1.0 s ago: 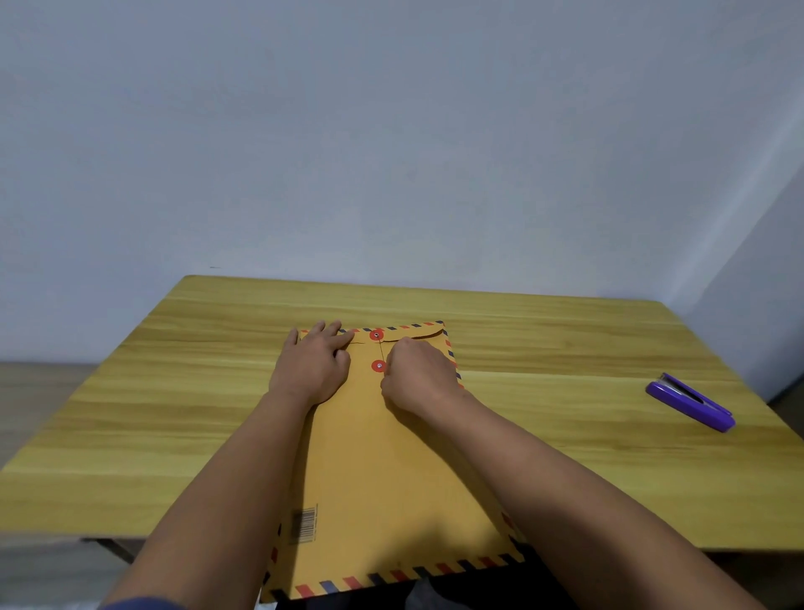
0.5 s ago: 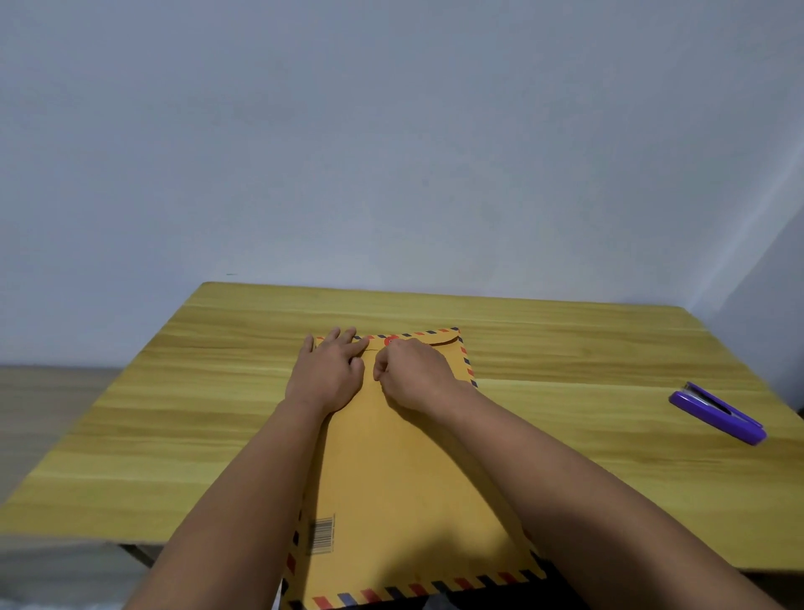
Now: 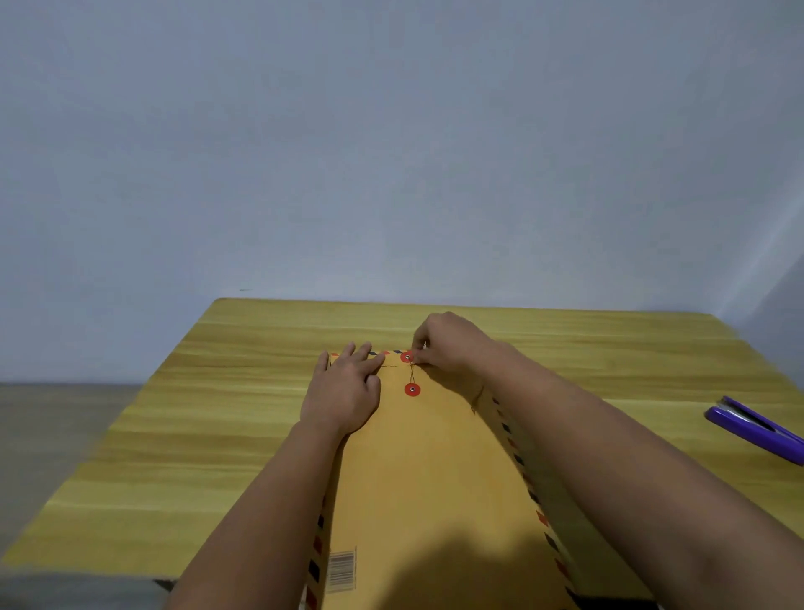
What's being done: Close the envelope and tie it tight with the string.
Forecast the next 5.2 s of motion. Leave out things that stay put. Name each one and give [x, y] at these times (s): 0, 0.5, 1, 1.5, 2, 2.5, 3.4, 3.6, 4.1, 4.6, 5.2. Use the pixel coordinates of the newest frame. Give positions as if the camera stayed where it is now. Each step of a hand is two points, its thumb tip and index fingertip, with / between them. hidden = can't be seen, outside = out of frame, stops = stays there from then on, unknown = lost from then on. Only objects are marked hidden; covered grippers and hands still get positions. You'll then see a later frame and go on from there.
right hand: [410, 356]/[418, 359] [430, 351]/[429, 353] [425, 354]/[427, 359] [417, 343]/[416, 349] [409, 356]/[406, 356] [433, 388]/[436, 392] [413, 386]/[416, 392] [408, 356]/[413, 360] [413, 345]/[421, 346] [399, 343]/[408, 346] [456, 348]/[466, 353]

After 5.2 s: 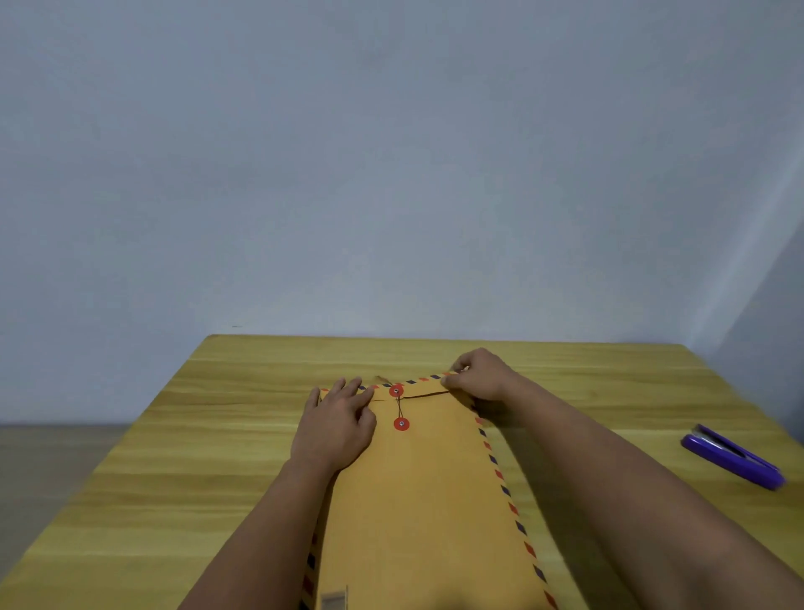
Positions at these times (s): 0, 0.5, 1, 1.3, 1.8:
yellow string-tie envelope with striped border: [411, 509] [430, 459] [432, 332] [443, 397] [456, 449]
left hand: [365, 407]/[373, 384] [508, 342]/[455, 319] [408, 241]/[423, 190] [387, 311]/[373, 265] [435, 406]/[412, 376]
right hand: [443, 380]/[453, 385] [472, 313]/[480, 310] [502, 223]/[516, 224] [511, 339]/[533, 314] [467, 399]/[484, 377]

